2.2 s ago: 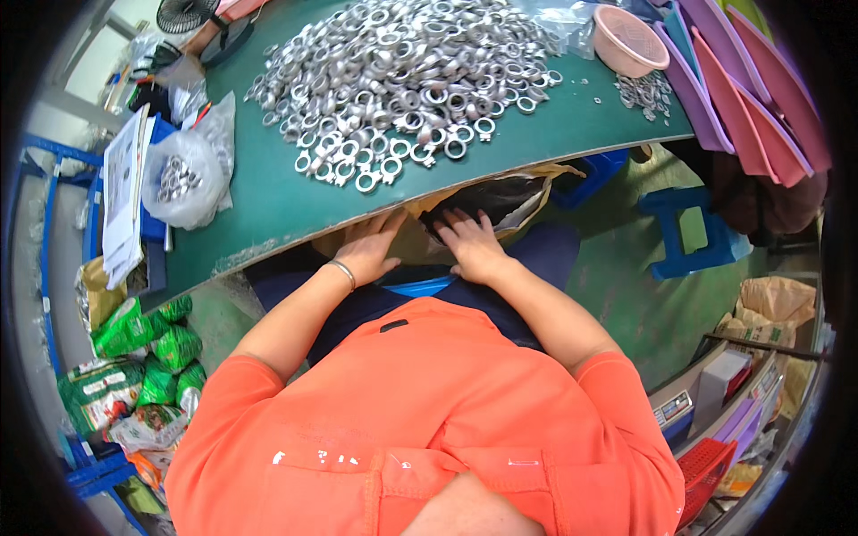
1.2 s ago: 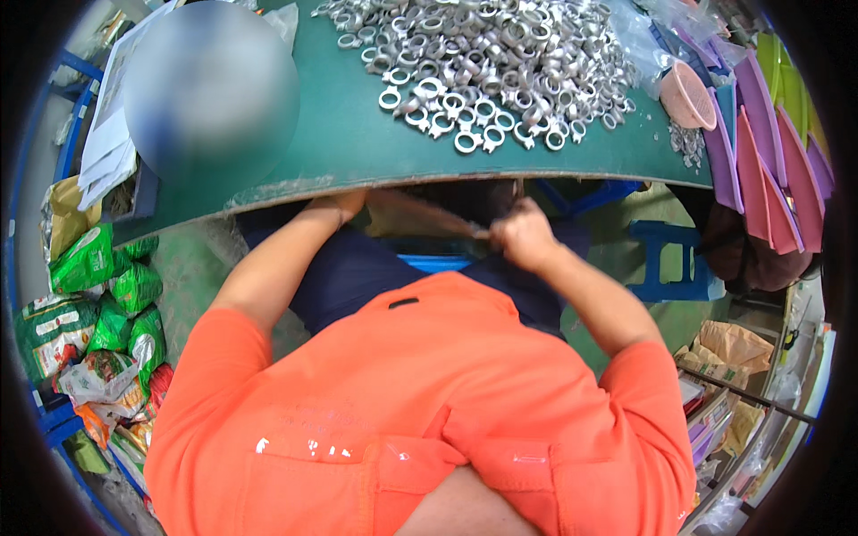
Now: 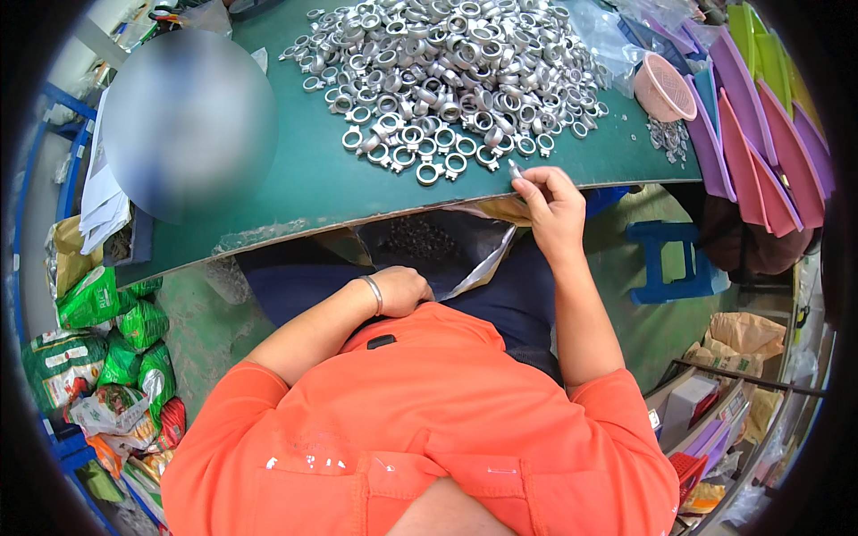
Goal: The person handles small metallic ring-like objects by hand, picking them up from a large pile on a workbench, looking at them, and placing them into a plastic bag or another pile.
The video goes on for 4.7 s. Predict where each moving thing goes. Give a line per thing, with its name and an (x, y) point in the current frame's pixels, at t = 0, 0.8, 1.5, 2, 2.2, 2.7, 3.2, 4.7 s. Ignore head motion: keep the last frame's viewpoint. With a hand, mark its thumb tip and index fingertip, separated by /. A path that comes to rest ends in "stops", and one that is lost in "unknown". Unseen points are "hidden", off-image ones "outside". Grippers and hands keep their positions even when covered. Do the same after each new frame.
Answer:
silver metal ring: (515, 172) (462, 222) (441, 237) (445, 239) (444, 242) (440, 248) (222, 101) hidden
silver metal ring: (454, 165) (454, 165) (454, 165) (454, 165) (454, 165) (454, 165) (454, 165) (447, 206)
left hand: (419, 304)/(430, 303) (440, 244)/(437, 224) (425, 232)/(426, 222) (426, 232)/(430, 223) (424, 235)/(431, 228) (421, 239)/(427, 231) (213, 107)/(202, 99) (446, 221)/(444, 201)
right hand: (514, 183)/(520, 179) (468, 238)/(480, 201) (460, 234)/(439, 224) (452, 253)/(444, 223) (450, 256)/(444, 226) (442, 265)/(441, 233) (483, 229)/(478, 217) (456, 229)/(479, 193)

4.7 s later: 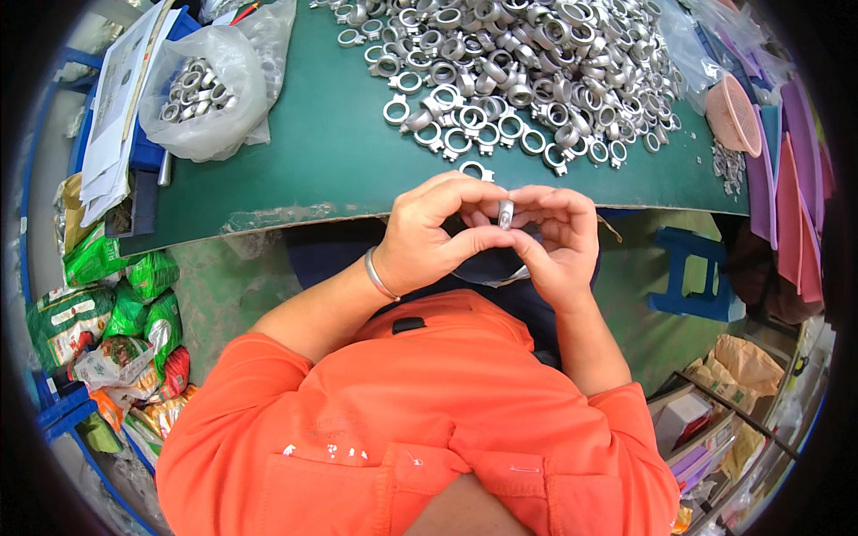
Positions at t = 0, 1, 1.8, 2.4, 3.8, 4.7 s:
silver metal ring: (505, 214) hidden (170, 85) hidden hidden hidden
silver metal ring: (532, 141) (534, 147) (511, 163) (507, 208) hidden hidden
silver metal ring: hidden hidden hidden (557, 160) (492, 180) hidden
silver metal ring: hidden hidden hidden hidden (485, 136) (488, 209)
left hand: (500, 229)/(501, 205) (474, 197)/(475, 187) (176, 84)/(166, 76) (486, 222)/(493, 200) (453, 184)/(456, 163) (462, 241)/(465, 231)
right hand: (507, 235)/(542, 200) (530, 168)/(538, 157) (536, 179)/(533, 164) (508, 230)/(523, 220) (488, 203)/(501, 188) (486, 229)/(497, 211)

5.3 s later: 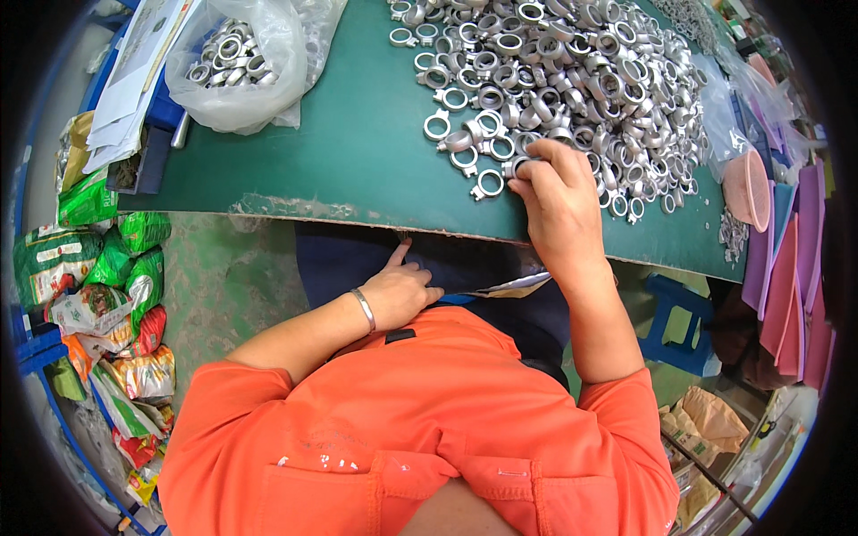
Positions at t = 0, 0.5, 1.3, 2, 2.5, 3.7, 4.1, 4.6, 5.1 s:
silver metal ring: (489, 184) (489, 184) (489, 184) (489, 184) (485, 229) hidden hidden hidden hidden
silver metal ring: (526, 166) (508, 233) hidden hidden hidden hidden hidden hidden hidden
silver metal ring: (518, 172) (518, 172) (507, 208) hidden hidden hidden hidden hidden hidden
silver metal ring: hidden hidden hidden hidden hidden (527, 185) (521, 220) hidden hidden
silver metal ring: hidden hidden hidden hidden hidden (508, 173) (508, 173) (516, 187) (510, 241)
left hand: (420, 298)/(436, 295) (483, 279)/(483, 266) (455, 212)/(457, 196) (447, 215)/(451, 205) (464, 233)/(469, 205) (463, 184)/(462, 152) (460, 177)/(460, 153) (458, 172)/(459, 152) (455, 169)/(457, 151)
right hand: (523, 184)/(526, 169) (514, 248)/(517, 236) (516, 223)/(523, 214) (509, 239)/(505, 226) (496, 237)/(486, 226) (519, 199)/(541, 190) (518, 235)/(531, 215) (516, 202)/(521, 190) (521, 252)/(528, 247)

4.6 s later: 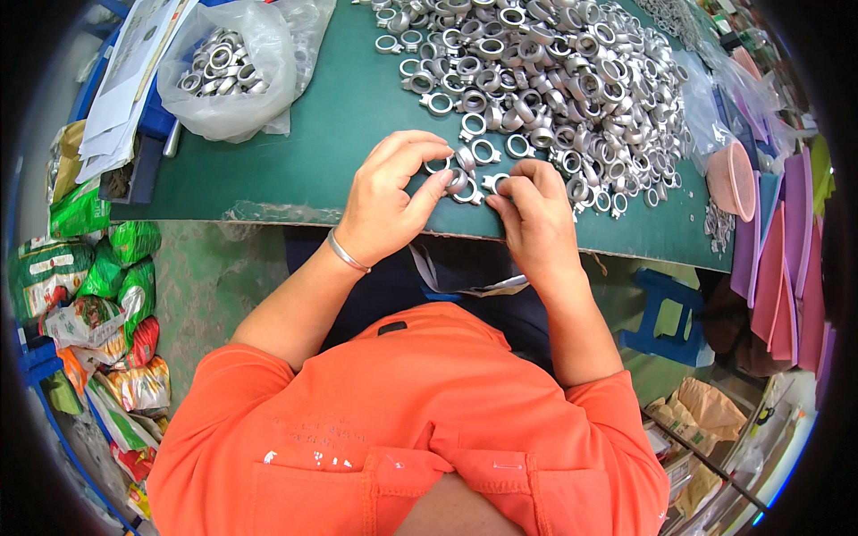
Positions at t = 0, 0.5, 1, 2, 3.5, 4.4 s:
silver metal ring: (500, 185) (496, 237) hidden hidden hidden hidden
silver metal ring: hidden hidden hidden hidden (521, 231) (485, 256)
left hand: (444, 172)/(444, 153) (441, 169)/(443, 152) (435, 164)/(438, 149) (442, 177)/(440, 153) (431, 285)/(416, 282) (443, 280)/(445, 252)
right hand: (501, 199)/(505, 188) (507, 247)/(514, 242) (486, 182)/(490, 168) (476, 182)/(482, 165) (520, 252)/(537, 237) (482, 274)/(485, 238)

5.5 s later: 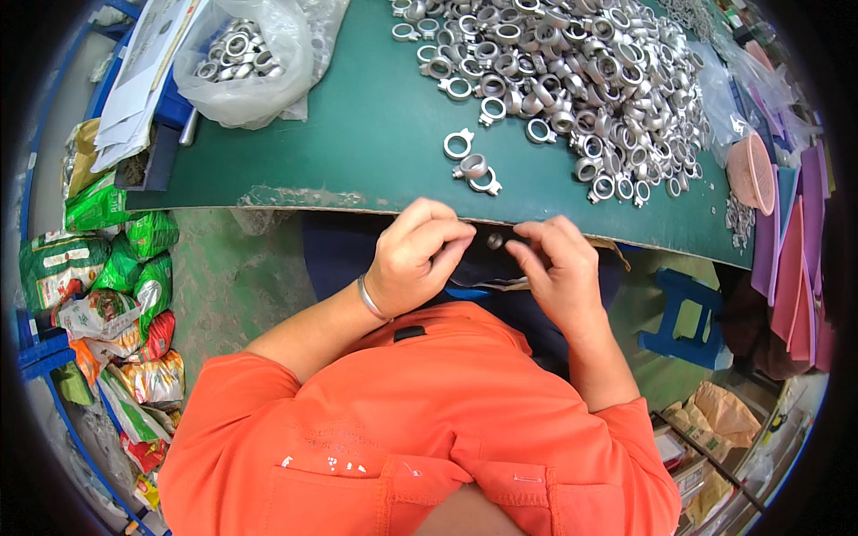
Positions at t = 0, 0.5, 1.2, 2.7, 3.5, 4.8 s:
silver metal ring: (472, 166) (514, 197) (522, 233) hidden hidden hidden
silver metal ring: (483, 180) (467, 182) (461, 178) (497, 243) hidden hidden
silver metal ring: (457, 145) (457, 145) (457, 145) (457, 145) (489, 195) hidden
left hand: (463, 236)/(469, 226) (468, 188)/(464, 173) (429, 154)/(427, 142) (428, 158)/(433, 150) (423, 155)/(427, 145) (496, 209)/(486, 110)
right hand: (513, 244)/(520, 227) (509, 211)/(520, 201) (527, 251)/(537, 244) (508, 246)/(497, 228) (504, 213)/(512, 186) (530, 198)/(548, 150)

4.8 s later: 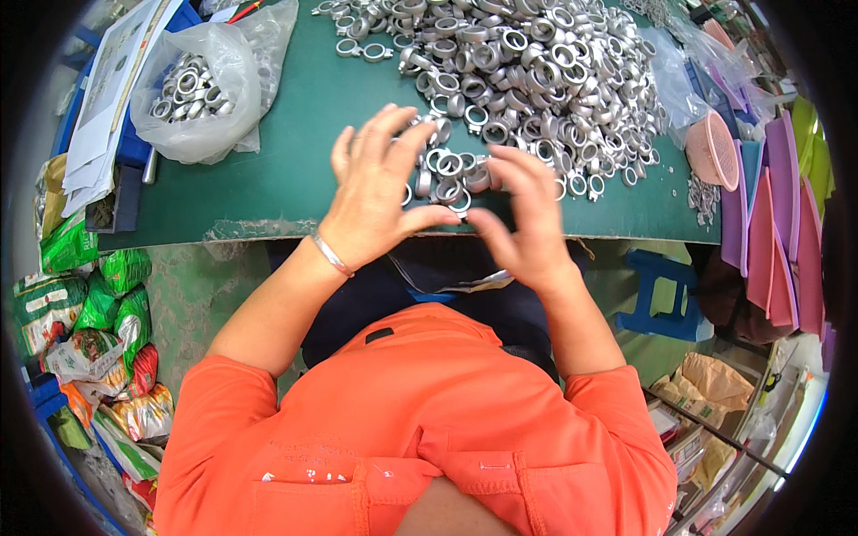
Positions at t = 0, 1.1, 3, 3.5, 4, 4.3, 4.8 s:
silver metal ring: hidden hidden (513, 202) (480, 250) hidden hidden hidden
silver metal ring: hidden hidden (480, 178) (480, 178) (507, 185) (499, 216) hidden
left hand: (449, 222)/(431, 127) (389, 161)/(373, 135) unknown
right hand: (483, 208)/(496, 161) (520, 243)/(533, 220) (507, 221)/(518, 213) (503, 258)/(493, 253) (506, 182)/(490, 172) (504, 208)/(492, 198) (452, 179)/(459, 169)

